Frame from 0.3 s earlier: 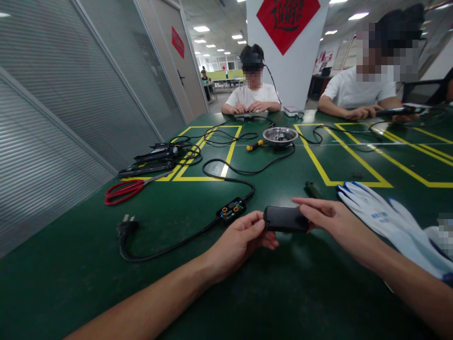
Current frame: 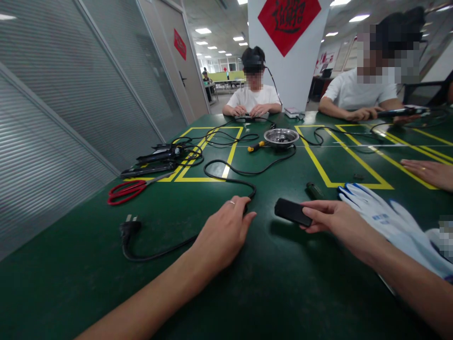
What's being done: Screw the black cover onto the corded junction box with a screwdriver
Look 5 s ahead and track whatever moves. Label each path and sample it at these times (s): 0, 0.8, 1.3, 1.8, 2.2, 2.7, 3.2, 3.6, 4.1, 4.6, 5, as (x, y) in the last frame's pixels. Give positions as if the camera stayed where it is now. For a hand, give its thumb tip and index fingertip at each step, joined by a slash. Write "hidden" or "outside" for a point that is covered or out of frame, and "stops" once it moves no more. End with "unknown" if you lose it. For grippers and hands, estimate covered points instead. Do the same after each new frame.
black plastic cover: (293, 212) (299, 196) (305, 198) stops
corded circuit board with plug: (230, 205) (226, 195) (226, 190) (229, 193) (229, 193) (237, 193) (283, 239) (278, 239) (277, 244) (278, 244) (275, 238)
black junction box base shell: (234, 213) (234, 213) (234, 208) (293, 245) (291, 232) (286, 257) (291, 254) (281, 246) (282, 250) (284, 251) (281, 243)
long screwdriver with dark green handle: (315, 194) (315, 194) (315, 194) (315, 194) (315, 194) (315, 194) (315, 194) (315, 194) (315, 194) (342, 213) (356, 215)
left hand: (257, 216)/(254, 207) (233, 197)/(224, 197) (232, 193)/(224, 191) (233, 197)/(228, 192) (231, 196)/(226, 193) (239, 197)/(235, 190) (278, 250)/(281, 231) (269, 256)/(282, 227) (275, 257)/(285, 233) (278, 257)/(284, 220) (270, 249)/(280, 241)
right hand: (304, 209)/(297, 205) (305, 209)/(298, 197) (244, 213)/(233, 203) (299, 250)/(287, 230) (295, 236)/(287, 220) (293, 260)/(282, 238) (309, 236)/(297, 223) (309, 239)/(292, 225) (314, 226)/(307, 210) (330, 201)/(330, 195) (343, 199)/(340, 192)

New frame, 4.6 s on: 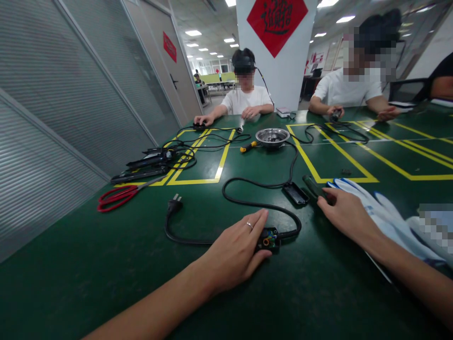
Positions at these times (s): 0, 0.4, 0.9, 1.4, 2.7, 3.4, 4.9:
black plastic cover: (295, 195) (295, 195) (294, 194) (305, 202) (275, 224) (249, 235) (260, 230)
corded circuit board with plug: (266, 240) (264, 235) (263, 234) (262, 234) (257, 234) (250, 238) (260, 234)
black junction box base shell: (268, 245) (266, 239) (264, 240) (263, 240) (257, 240) (251, 244) (260, 239)
long screwdriver with dark green handle: (328, 207) (342, 208) (340, 215) (340, 215) (340, 215) (340, 215) (352, 204)
left hand: (268, 252)/(273, 217) (261, 246)/(271, 237) (258, 246)/(269, 237) (256, 247)/(268, 236) (253, 255)/(260, 226) (241, 259)/(250, 225) (275, 251)/(275, 213)
right hand: (318, 196)/(319, 191) (329, 193)/(327, 187) (303, 201)/(310, 187) (307, 210)/(313, 191) (287, 231)/(272, 202) (264, 243)/(246, 226) (338, 179)/(339, 178)

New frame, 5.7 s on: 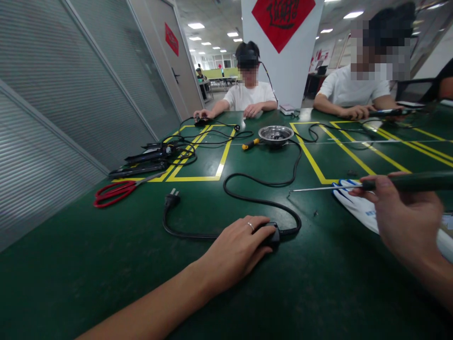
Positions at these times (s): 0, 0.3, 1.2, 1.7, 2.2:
long screwdriver with dark green handle: (368, 185) (371, 193) (357, 200) hidden hidden
small black screw: (289, 195) (283, 209) (277, 224) hidden hidden
left hand: (270, 249)/(279, 231) (271, 250)/(279, 232) (271, 249)/(279, 229) (268, 251)/(270, 223) (244, 225)/(257, 218)
right hand: (379, 180)/(377, 179) (386, 181)/(389, 183) (370, 189)/(367, 188) unknown

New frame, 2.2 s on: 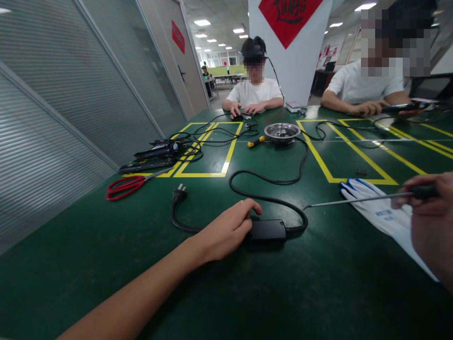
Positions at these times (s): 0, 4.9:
left hand: (251, 221)/(263, 215) (252, 233)/(260, 233)

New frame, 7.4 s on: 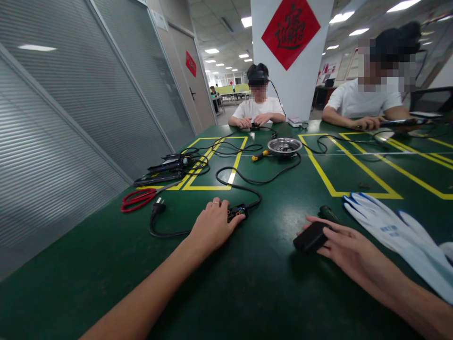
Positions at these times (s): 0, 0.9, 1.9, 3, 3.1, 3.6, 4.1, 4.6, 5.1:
black plastic cover: (311, 237) (316, 198) (311, 208) (311, 208) (311, 208) (313, 211) (316, 219) (314, 219) (304, 221)
corded circuit board with plug: (236, 213) (229, 199) (240, 205) (283, 253) (283, 253) (280, 253) (270, 251) (271, 251) (264, 244)
black junction box base shell: (237, 217) (239, 216) (284, 242) (283, 261) (283, 261) (281, 260) (271, 258) (272, 255) (266, 249)
left hand: (245, 213)/(233, 208) (239, 198)/(230, 198) (248, 205)/(236, 202) (278, 270)/(286, 249) (278, 269)/(286, 250) (272, 269)/(294, 247) (266, 265)/(284, 236) (279, 262)/(285, 235) (284, 251)/(283, 225)
right hand: (328, 227)/(310, 218) (317, 193)/(307, 190) (275, 249)/(268, 236) (308, 257)/(289, 246) (308, 258)/(289, 246) (320, 219)/(319, 201) (318, 230)/(318, 206) (316, 226)/(318, 204) (314, 237)/(313, 210)

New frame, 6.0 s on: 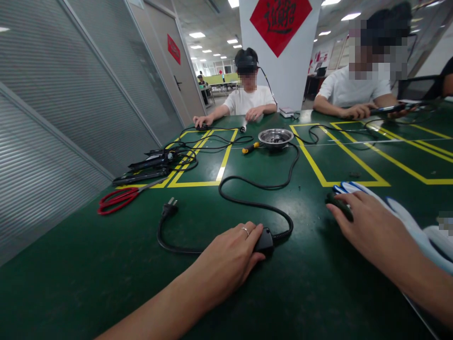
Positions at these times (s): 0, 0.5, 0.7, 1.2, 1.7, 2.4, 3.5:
long screwdriver with dark green handle: (361, 230) (355, 234) (364, 213) (387, 180) (371, 192) (357, 212) (359, 213)
small black screw: hidden hidden (306, 192) (306, 192) (291, 198) (267, 230) (268, 232)
left hand: (261, 256)/(267, 230) (268, 256)/(271, 222) (271, 261)/(270, 220) (264, 260)/(269, 238) (261, 247)/(267, 240) (262, 248)/(270, 241) (264, 251)/(269, 237)
right hand: (329, 210)/(337, 203) (333, 207)/(340, 211) (354, 184)/(352, 188) (401, 174)/(428, 163) (388, 185)/(401, 179) (380, 199)/(389, 199) (380, 201)/(387, 199)

